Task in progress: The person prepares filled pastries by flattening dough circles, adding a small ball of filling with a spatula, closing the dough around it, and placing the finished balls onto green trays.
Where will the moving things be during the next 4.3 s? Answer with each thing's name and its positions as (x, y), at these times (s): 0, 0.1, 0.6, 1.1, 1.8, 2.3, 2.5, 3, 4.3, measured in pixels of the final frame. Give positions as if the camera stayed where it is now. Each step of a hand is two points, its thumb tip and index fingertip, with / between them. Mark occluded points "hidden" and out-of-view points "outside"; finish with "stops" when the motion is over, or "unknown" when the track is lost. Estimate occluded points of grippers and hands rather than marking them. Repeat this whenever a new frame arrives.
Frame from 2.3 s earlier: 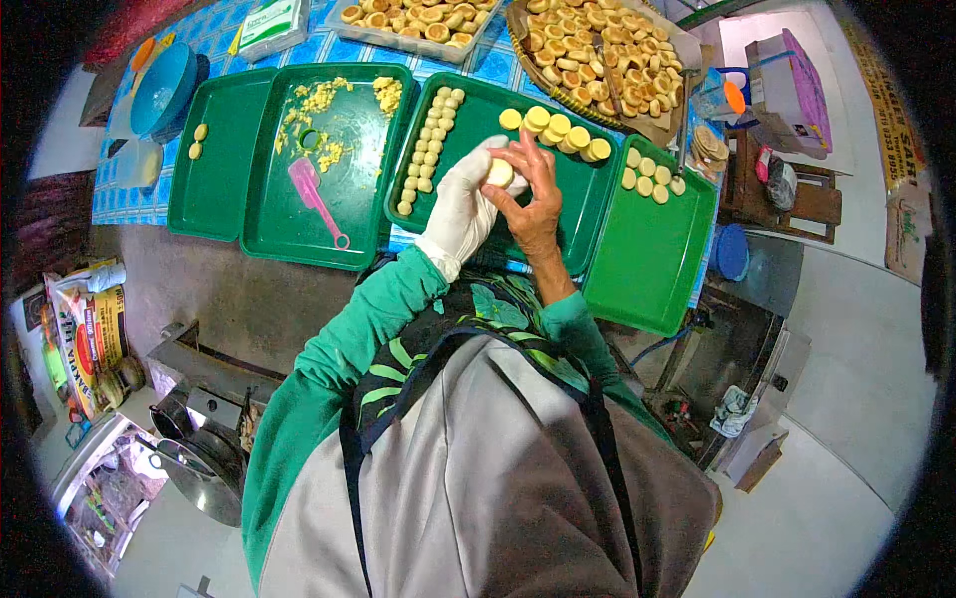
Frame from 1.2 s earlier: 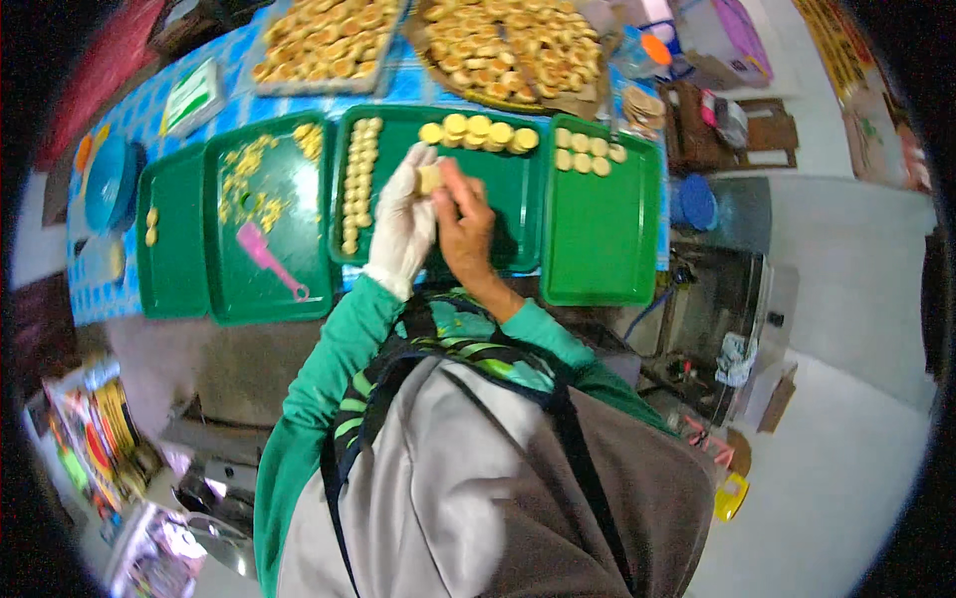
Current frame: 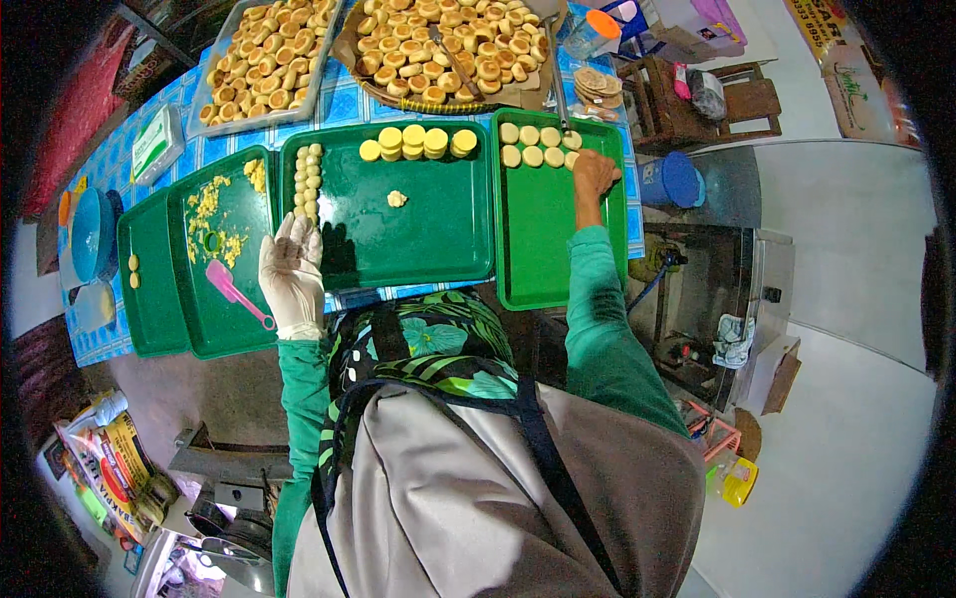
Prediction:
left hand: (264, 239)/(289, 218) (261, 244)/(285, 222) (263, 239)/(287, 220) (228, 268)/(244, 245) (204, 290)/(214, 268) (284, 247)/(284, 225) (368, 263)/(367, 226) (363, 279)/(365, 262) (391, 245)/(365, 206)
right hand: (587, 155)/(579, 154) (576, 151)/(575, 157) (589, 153)/(593, 160) (534, 141)/(529, 133) (357, 215)/(357, 203) (370, 216)/(374, 218) (389, 232)/(389, 229) (348, 188)/(318, 176) (392, 217)/(373, 199)

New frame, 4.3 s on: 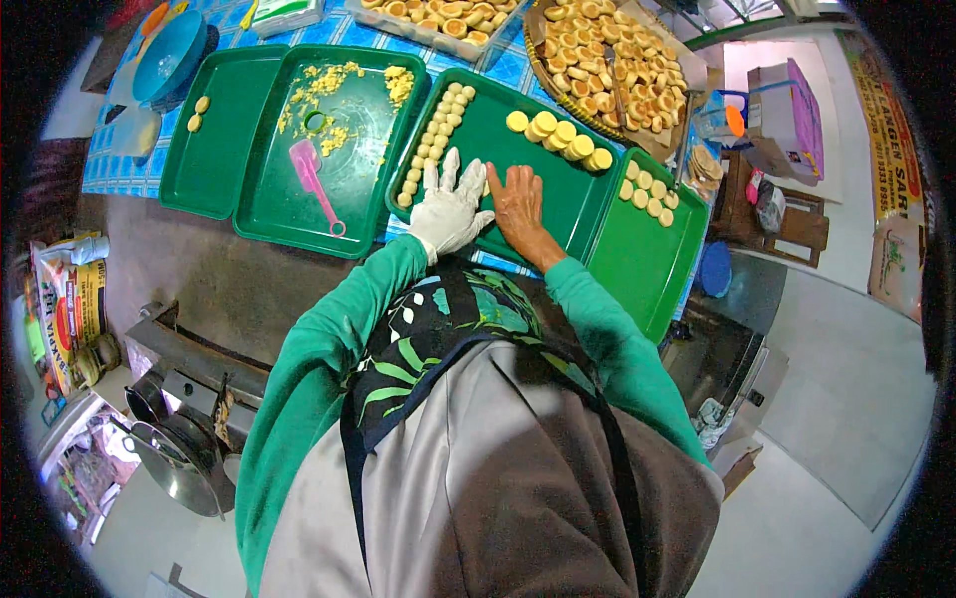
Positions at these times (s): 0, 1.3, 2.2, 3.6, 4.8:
pale pastry dough piece: (487, 187) (470, 188) (470, 188) hidden (462, 172)
yellow filling disc: (517, 121) (517, 121) (517, 121) hidden (482, 180)
left hand: (491, 214)/(483, 168) (453, 223)/(456, 208) (452, 221)/(456, 206) (477, 200)/(482, 166) (452, 178)/(439, 178)
right hand: (501, 191)/(491, 166) (474, 140)/(454, 115) (483, 149)/(467, 119) (493, 120)/(496, 110) (474, 185)/(484, 164)

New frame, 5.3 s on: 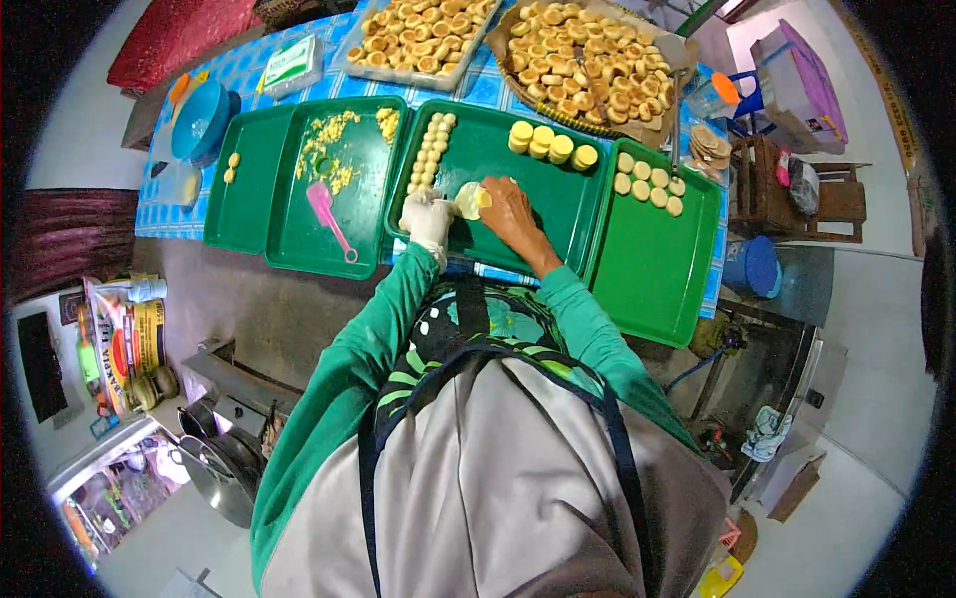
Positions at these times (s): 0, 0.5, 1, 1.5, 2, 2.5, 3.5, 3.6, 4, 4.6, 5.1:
pale pastry dough piece: (471, 200) (480, 203) (469, 197) (458, 191) (462, 186) (467, 179) (467, 208) (465, 209) (464, 214) (480, 216) (477, 225)
yellow filling disc: (482, 197) (482, 201) (471, 196) (461, 190) (463, 185) (466, 179) (464, 203) (463, 204) (460, 212) (476, 211) (477, 223)
left hand: (451, 204)/(447, 195) (446, 208)/(445, 211) (458, 180)/(450, 187) (446, 194)/(455, 190) (470, 193)/(475, 192) (457, 165)/(473, 161) (456, 192)/(472, 184) (458, 191)/(472, 189) (473, 232)/(474, 212) (489, 222)/(484, 162) (477, 210)/(486, 176)
right hand: (486, 202)/(485, 189) (480, 207)/(485, 194) (465, 192)/(466, 187) (463, 189)/(458, 185) (468, 190)/(461, 188) (474, 169)/(476, 171) (479, 207)/(480, 194) (482, 206)/(483, 199) (474, 217)/(476, 205) (493, 199)/(482, 196) (510, 198)/(471, 206)

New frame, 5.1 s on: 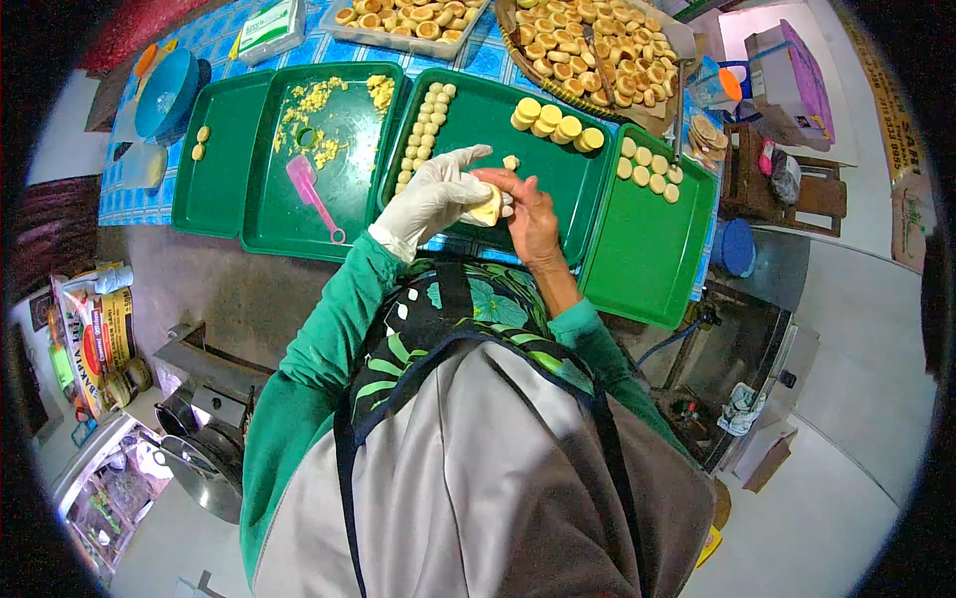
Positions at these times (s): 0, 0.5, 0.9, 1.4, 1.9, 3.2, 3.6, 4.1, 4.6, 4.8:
pale pastry dough piece: (484, 206) (480, 205) (488, 190) (492, 198) (488, 194) (490, 191) (493, 191) (490, 195) (473, 175) (471, 176)
left hand: (488, 191)/(493, 153) (480, 183)/(485, 161) (483, 180)/(491, 160) (479, 169)/(503, 164) (483, 175)/(502, 174) (479, 182)/(488, 174) (477, 182)/(482, 177) (483, 188)/(485, 183) (478, 177)/(477, 170) (477, 178)/(475, 169)
right hand: (524, 181)/(478, 186) (520, 180)/(475, 171) (525, 166)/(479, 159) (521, 154)/(477, 168) (498, 198)/(497, 184) (493, 201)/(497, 183) (495, 200)/(497, 188) (496, 196)/(502, 194) (492, 189)/(491, 180) (497, 182)/(498, 184)

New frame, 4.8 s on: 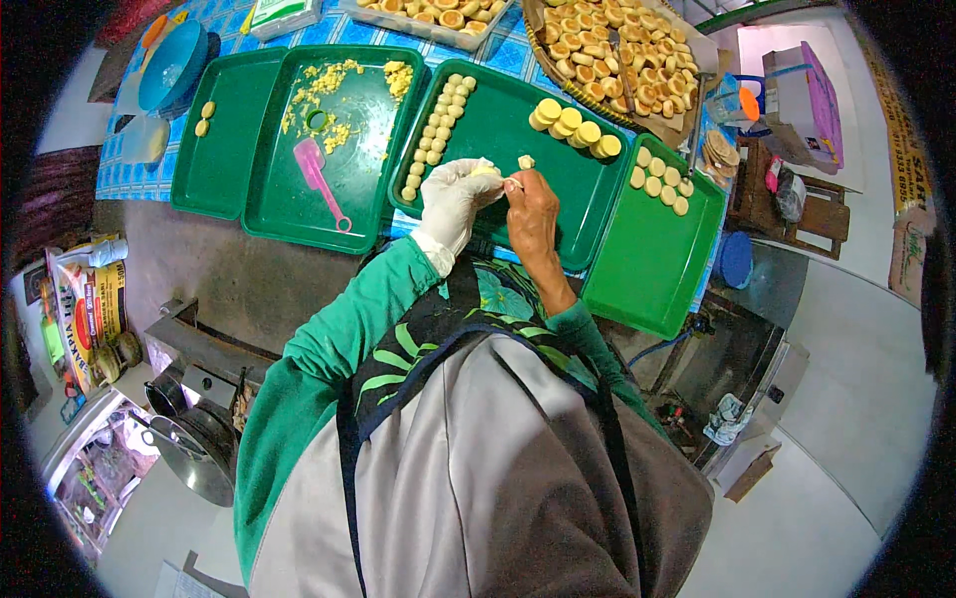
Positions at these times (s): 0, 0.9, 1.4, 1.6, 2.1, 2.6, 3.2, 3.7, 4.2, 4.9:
pale pastry dough piece: (485, 173) (499, 177) (505, 181) (506, 177) (483, 167) (503, 156) (498, 162) (495, 167) (492, 182) (492, 178)
left hand: (492, 176)/(490, 166) (491, 169)/(500, 160) (508, 180)/(514, 166) (509, 180)/(516, 163) (438, 129)/(480, 122) (487, 147)/(504, 133) (497, 157)/(504, 144) (476, 148)/(499, 147) (474, 161)/(500, 150) (472, 150)/(500, 140)
right hand: (512, 182)/(512, 184) (532, 179)/(531, 163) (524, 182)/(522, 177) (526, 177)/(523, 177) (499, 185)/(477, 153) (559, 161)/(566, 117) (497, 201)/(532, 147) (519, 179)/(539, 132) (518, 180)/(516, 132) (523, 193)/(521, 136)

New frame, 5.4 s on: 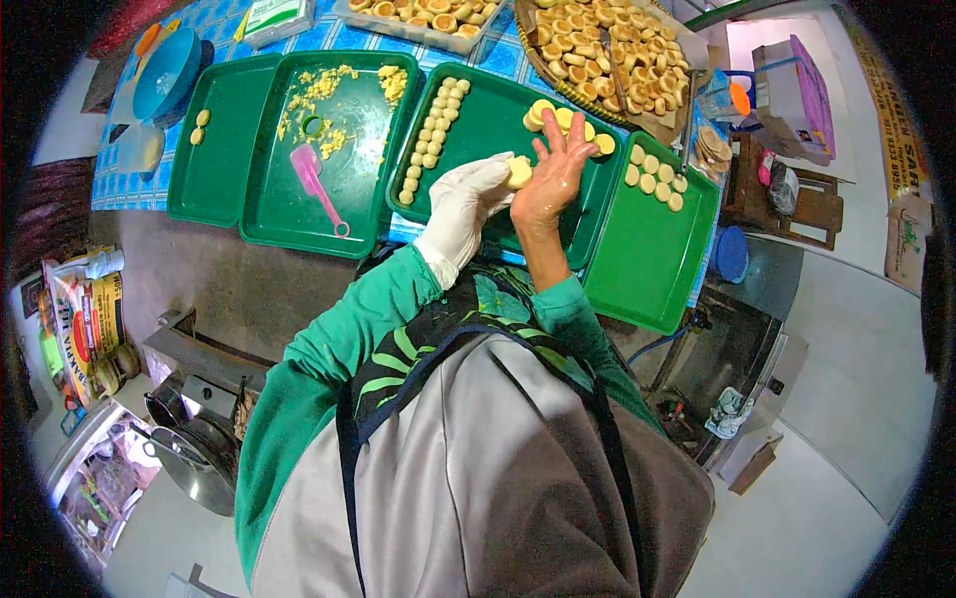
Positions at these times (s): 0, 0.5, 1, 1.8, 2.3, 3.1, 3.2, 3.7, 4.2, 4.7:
pale pastry dough piece: (517, 172) (507, 175) (520, 180) (550, 201) (552, 198) (697, 197) stops
left hand: (501, 170)/(510, 153) (510, 182)/(505, 170) (500, 169)/(509, 166) (535, 188)/(541, 181) (532, 184)/(529, 165) (463, 150)/(472, 146) (451, 152)/(462, 148) (377, 149)/(399, 144) (314, 158)/(342, 144) (379, 149)/(388, 137)
right hand: (599, 149)/(575, 111) (565, 141)/(533, 98) (590, 143)/(560, 101) (560, 171)/(535, 129) (537, 196)/(532, 195) (691, 195)/(689, 201) (694, 195)/(688, 200) (699, 204)/(699, 201) (533, 172)/(520, 156) (478, 181)/(481, 171)

